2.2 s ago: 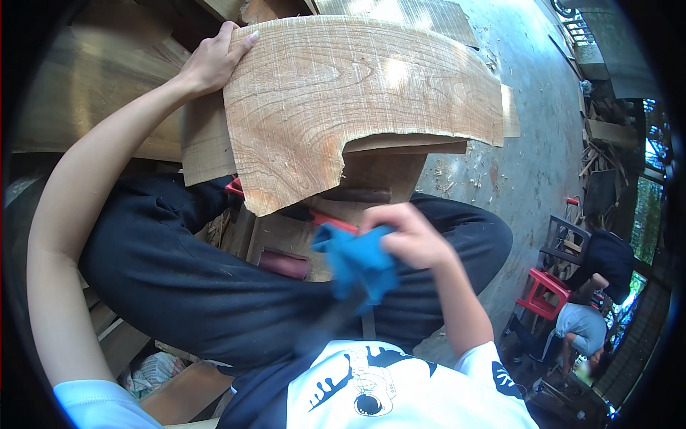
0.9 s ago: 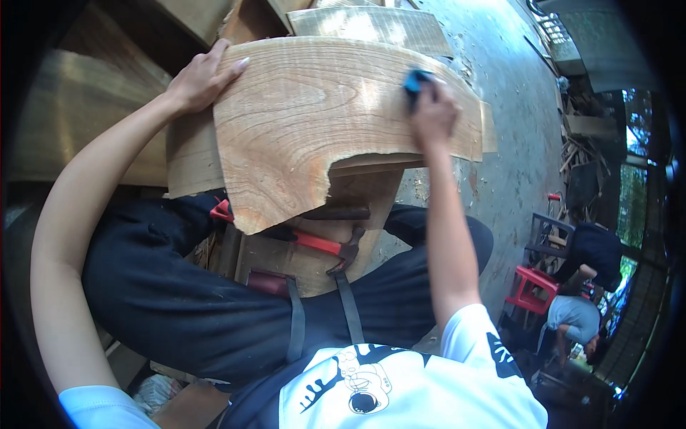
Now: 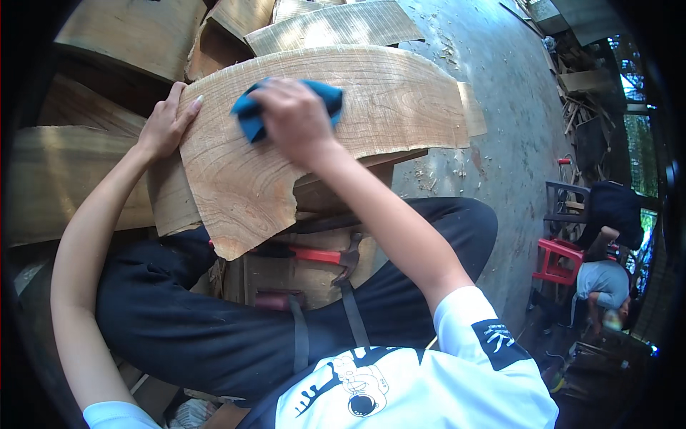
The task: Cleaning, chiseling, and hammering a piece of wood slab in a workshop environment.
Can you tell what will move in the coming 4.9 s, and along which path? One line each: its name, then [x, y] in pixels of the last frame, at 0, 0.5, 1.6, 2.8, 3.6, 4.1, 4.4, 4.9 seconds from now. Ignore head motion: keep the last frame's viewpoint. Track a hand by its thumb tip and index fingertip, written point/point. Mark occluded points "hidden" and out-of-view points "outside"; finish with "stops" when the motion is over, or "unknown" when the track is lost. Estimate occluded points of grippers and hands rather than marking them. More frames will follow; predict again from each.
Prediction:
blue cloth: [289, 104] [341, 66] [339, 56] [271, 106] [236, 89] [208, 94] [322, 79] [242, 95]
left hand: [198, 100]/[188, 92] [208, 100]/[194, 94] [218, 101]/[198, 98] [211, 91]/[204, 96] [195, 88]/[196, 108] [195, 97]/[196, 110] [207, 76]/[207, 100] [207, 75]/[204, 92]
right hand: [273, 100]/[261, 89] [298, 44]/[301, 35] [334, 45]/[337, 44] [278, 83]/[279, 76] [236, 72]/[233, 65] [203, 80]/[204, 75] [314, 55]/[317, 47] [213, 168]/[218, 155]

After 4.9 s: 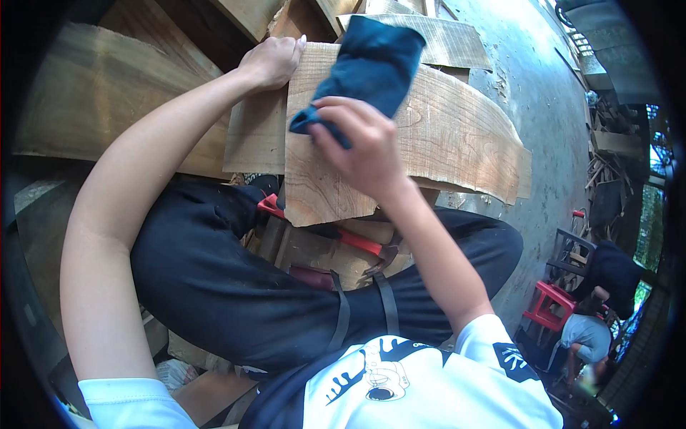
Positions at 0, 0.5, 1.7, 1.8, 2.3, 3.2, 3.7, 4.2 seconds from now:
blue cloth: [367, 73] [352, 125] [321, 154] [355, 139] [342, 139] [314, 125] [309, 141] [448, 92]
right hand: [314, 130]/[323, 119] [334, 98]/[378, 61] [319, 162]/[324, 134] [365, 129]/[371, 113] [319, 161]/[329, 143] [310, 153]/[313, 132] [302, 170]/[308, 151] [458, 86]/[465, 90]

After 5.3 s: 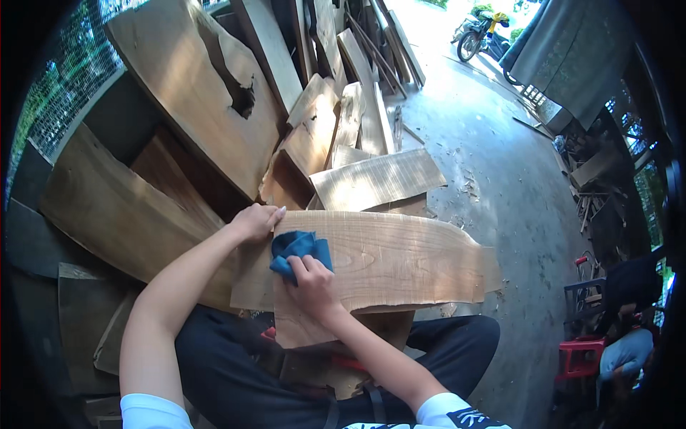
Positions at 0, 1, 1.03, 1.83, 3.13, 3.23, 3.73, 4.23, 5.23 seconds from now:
blue cloth: [299, 252] [362, 255] [379, 247] [384, 229] [262, 297] [264, 318] [284, 311] [273, 291] [201, 146]
notched wood slab: [370, 263] [370, 263] [370, 263] [370, 263] [366, 262] [365, 262] [369, 258] [390, 265] [382, 250]
left hand: [284, 209]/[276, 222] [246, 202]/[243, 193] [251, 202]/[249, 190] [384, 248]/[384, 232] [270, 311]/[260, 301] [272, 334]/[260, 318] [293, 322]/[283, 314] [283, 296]/[274, 288] [175, 152]/[212, 159]
right hand: [290, 276]/[291, 259] [371, 255]/[378, 242] [388, 244]/[395, 232] [454, 213]/[458, 213] [477, 250]/[487, 254] [477, 254]/[488, 262] [469, 266]/[487, 274] [481, 268]/[483, 281] [527, 251]/[513, 237]

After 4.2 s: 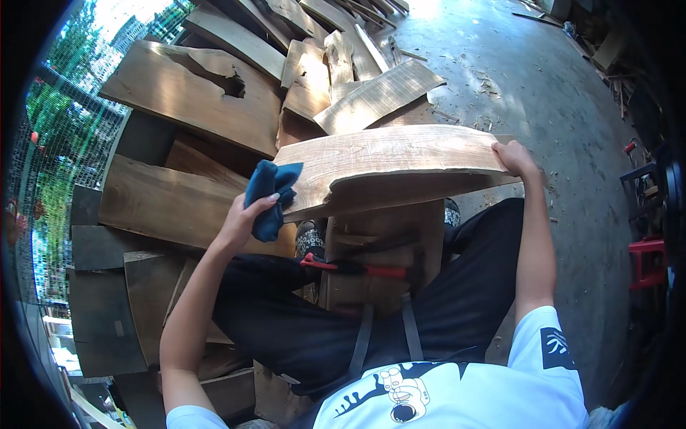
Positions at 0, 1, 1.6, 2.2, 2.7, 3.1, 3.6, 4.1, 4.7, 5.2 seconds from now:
blue cloth: [270, 195] [188, 116] [204, 118] [259, 118] [238, 147] [224, 176] [225, 187] [241, 181] [258, 177] [240, 157]
notched wood slab: [386, 156] [353, 134] [358, 154] [371, 174] [374, 173] [374, 173] [374, 173] [374, 173] [377, 183] [375, 191]
long thin wooden plank: [397, 193] [397, 193] [397, 193] [397, 193] [397, 193] [397, 193] [397, 193] [397, 193] [264, 198] [249, 166]
left hand: [273, 194]/[275, 197] [172, 125]/[200, 121] [198, 127]/[198, 116] [258, 119]/[261, 126] [231, 143]/[236, 149] [214, 178]/[225, 179] [213, 188]/[231, 190] [229, 179]/[240, 181] [248, 174]/[259, 184] [249, 156]/[257, 164]
right hand: [494, 141]/[506, 158] [534, 109]/[515, 101] [519, 106]/[507, 117] [491, 126]/[508, 115] [465, 133]/[468, 135] [479, 154]/[480, 164] [502, 156]/[510, 161] [520, 171]/[523, 178] [521, 184]/[510, 190] [519, 179]/[539, 177]

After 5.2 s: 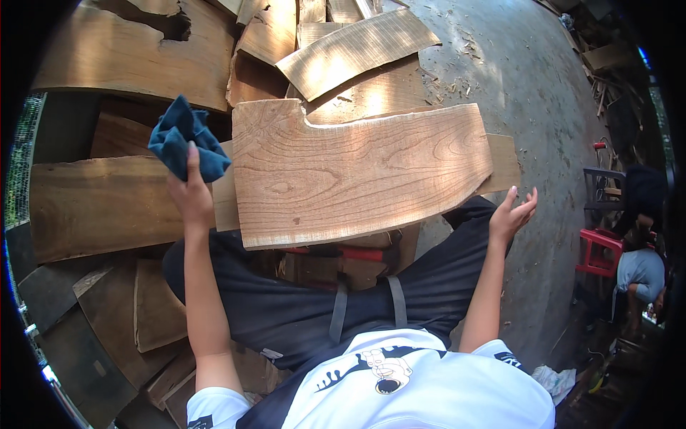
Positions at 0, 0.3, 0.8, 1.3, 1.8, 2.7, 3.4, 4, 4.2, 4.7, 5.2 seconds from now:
blue cloth: [188, 143] [338, 152] [299, 144] [323, 125] [456, 109] [390, 148] [463, 137] [440, 130] [497, 132] [348, 169] [356, 208]
left hand: [201, 143]/[211, 146] [336, 183]/[318, 154] [266, 113]/[258, 94] [264, 118]/[249, 100] [265, 123]/[248, 103] [264, 124]/[245, 106] [264, 126]/[244, 108] [262, 129]/[240, 111] [270, 125]/[248, 107] stops
right hand: [513, 188]/[530, 188] [331, 180]/[344, 141] [262, 176]/[276, 133] [329, 150]/[316, 131] [445, 126]/[445, 105] [383, 169]/[387, 145] [455, 145]/[462, 126] [431, 130]/[434, 109] [492, 121]/[500, 111] [349, 191]/[345, 163] [348, 229]/[345, 201]

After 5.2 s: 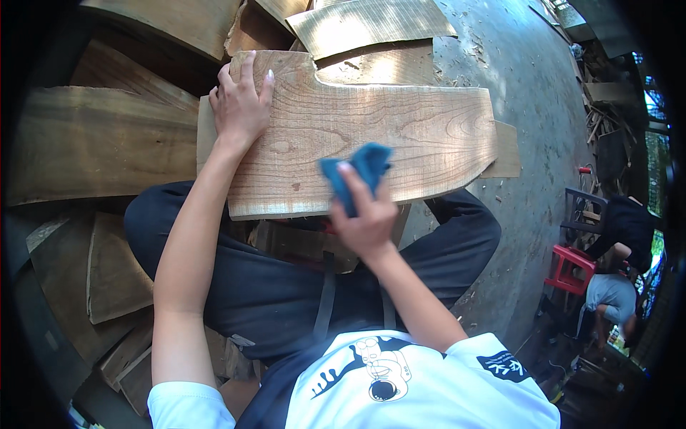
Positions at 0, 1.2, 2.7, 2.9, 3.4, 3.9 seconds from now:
blue cloth: [357, 175] [455, 170] [461, 147] [321, 190] [484, 121] [481, 130]
right hand: [343, 198]/[349, 164] [434, 180]/[444, 158] [442, 162]/[453, 141] [316, 216]/[305, 189] [477, 114]/[486, 97] [446, 194]/[451, 186]

